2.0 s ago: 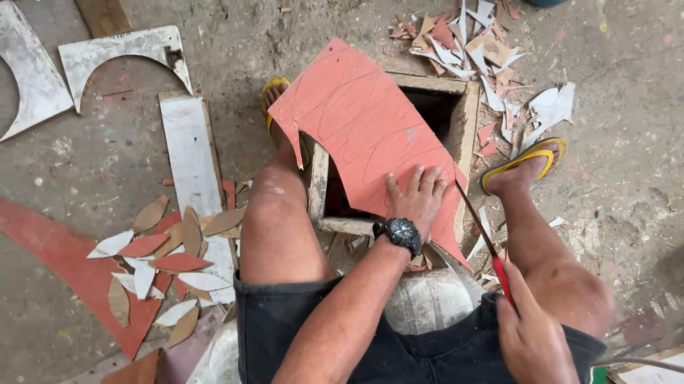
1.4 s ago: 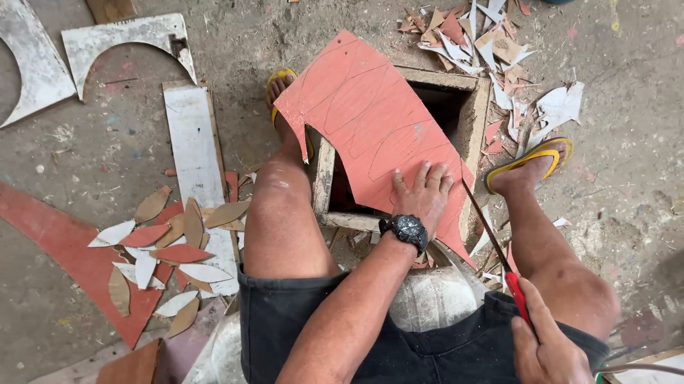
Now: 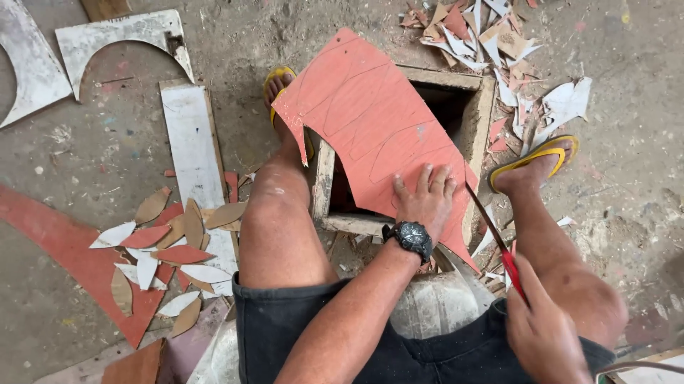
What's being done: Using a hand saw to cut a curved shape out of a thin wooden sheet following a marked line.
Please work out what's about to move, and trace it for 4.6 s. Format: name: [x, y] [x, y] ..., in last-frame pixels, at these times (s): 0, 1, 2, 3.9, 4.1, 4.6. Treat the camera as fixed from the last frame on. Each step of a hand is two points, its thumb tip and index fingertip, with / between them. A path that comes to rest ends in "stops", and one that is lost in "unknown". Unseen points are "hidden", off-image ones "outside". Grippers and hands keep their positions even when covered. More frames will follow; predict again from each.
red-handled hand saw: [504, 252] [489, 225] [498, 245] [495, 234] [479, 210] [498, 244]
right hand: [511, 289]/[512, 255] [495, 257]/[496, 225] [505, 285]/[505, 251] [500, 270]/[499, 241] [481, 240]/[486, 207] [501, 284]/[500, 247]

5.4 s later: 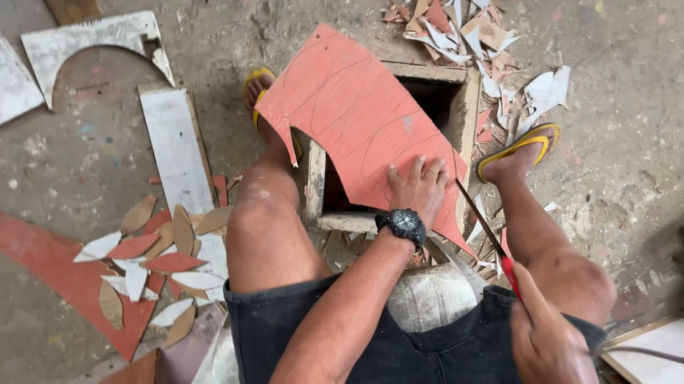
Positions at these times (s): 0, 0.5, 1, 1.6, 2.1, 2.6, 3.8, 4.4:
red-handled hand saw: [502, 255] [491, 243] [467, 203] [477, 217] [473, 211] [496, 253] [468, 204] [498, 253]
left hand: [416, 212]/[447, 168] [416, 212]/[449, 171] [425, 190]/[446, 174] [417, 202]/[445, 168] [425, 194]/[444, 170] [418, 197]/[446, 167] [417, 195]/[445, 167] [437, 185]/[446, 168]
right hand: [522, 295]/[520, 259] [497, 294]/[496, 249] [471, 231]/[471, 202] [490, 255]/[485, 224] [479, 239]/[481, 207] [505, 292]/[509, 256] [471, 233]/[475, 202] [505, 297]/[511, 255]

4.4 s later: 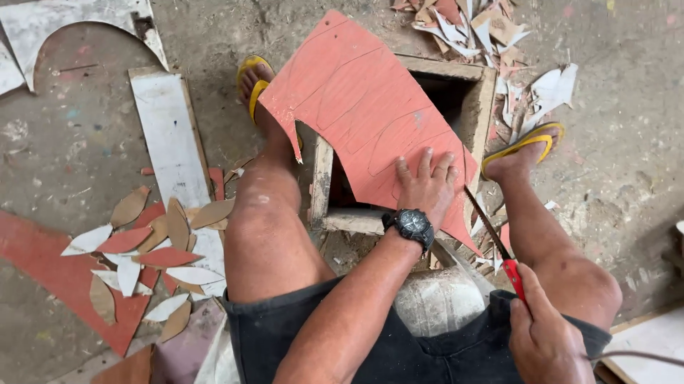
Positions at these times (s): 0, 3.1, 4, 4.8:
red-handled hand saw: [506, 258] [473, 222] [508, 279] [475, 223]
left hand: [443, 186]/[453, 169] [432, 190]/[446, 168] [423, 192]/[449, 164] [423, 193]/[447, 165]
right hand: [512, 303]/[519, 260] [482, 251]/[481, 223] [556, 359]/[534, 359] [487, 263]/[484, 229]

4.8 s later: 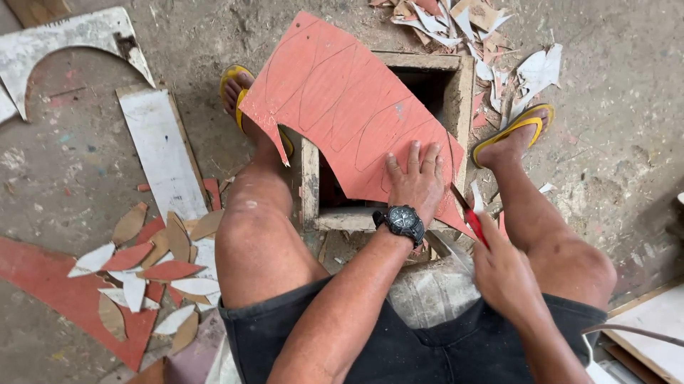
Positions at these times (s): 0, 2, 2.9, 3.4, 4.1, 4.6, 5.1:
red-handled hand saw: [470, 214] [507, 277] [469, 193] [468, 198] [465, 191] [471, 189] [482, 217]
left hand: [419, 188]/[440, 158] [412, 192]/[442, 158] [430, 180]/[441, 151] [426, 178]/[440, 153] [427, 174]/[440, 150] [444, 179]/[444, 151] [441, 174]/[447, 154]
right hand: [484, 253]/[480, 219] [528, 320]/[522, 282] [471, 217]/[472, 188] [475, 225]/[477, 198] [476, 215]/[472, 191] [483, 210]/[479, 190] [491, 247]/[488, 222]

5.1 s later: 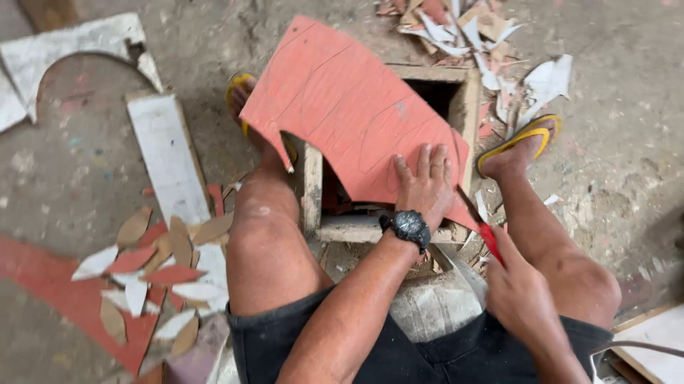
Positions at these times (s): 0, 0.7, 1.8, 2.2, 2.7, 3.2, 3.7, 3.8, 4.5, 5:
red-handled hand saw: [484, 228] [469, 203] [485, 242] [471, 215] [484, 227] [480, 225] [476, 224] [471, 215] [500, 259] [469, 215]
left hand: [442, 183]/[449, 163] [441, 187]/[447, 161] [430, 187]/[446, 158] [429, 189]/[445, 160] [436, 186]/[447, 162] [437, 185]/[446, 162] [433, 202]/[449, 161] [438, 193]/[448, 164] stops
right hand: [493, 259]/[490, 233] [480, 222]/[481, 202] [514, 289]/[503, 268] [479, 240]/[479, 213] [494, 261]/[495, 234] [489, 253]/[486, 222] [486, 257]/[487, 229] [477, 239]/[476, 211] [592, 332]/[567, 359] [476, 240]/[478, 213]

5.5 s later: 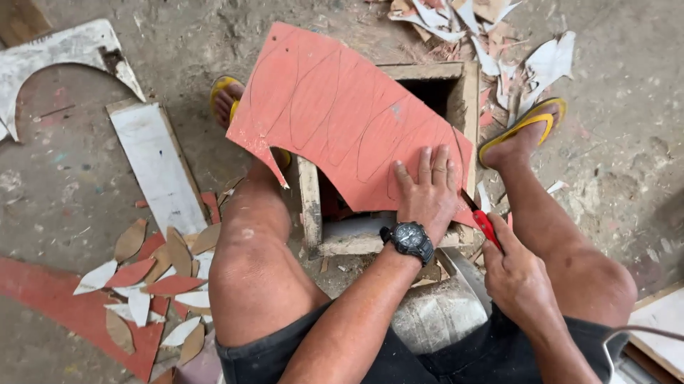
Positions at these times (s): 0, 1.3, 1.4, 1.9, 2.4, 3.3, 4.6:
red-handled hand saw: [479, 215] [470, 211] [471, 211] [479, 216] [472, 203] [475, 197] [478, 207]
red wooden sheet with leaf outlines: [346, 124] [339, 117] [343, 118] [344, 122] [341, 118] [342, 119] [361, 124]
left hand: [440, 190]/[452, 157] [431, 180]/[446, 147] [436, 182]/[444, 152] [442, 184]/[447, 153] [436, 177]/[445, 150] [441, 180]/[447, 150] [452, 206]/[423, 217]
right hand: [491, 243]/[490, 216] [485, 248]/[484, 215] [477, 241]/[481, 209] [488, 242]/[488, 213] [482, 229]/[482, 203] [487, 217]/[484, 192] [478, 239]/[480, 210]

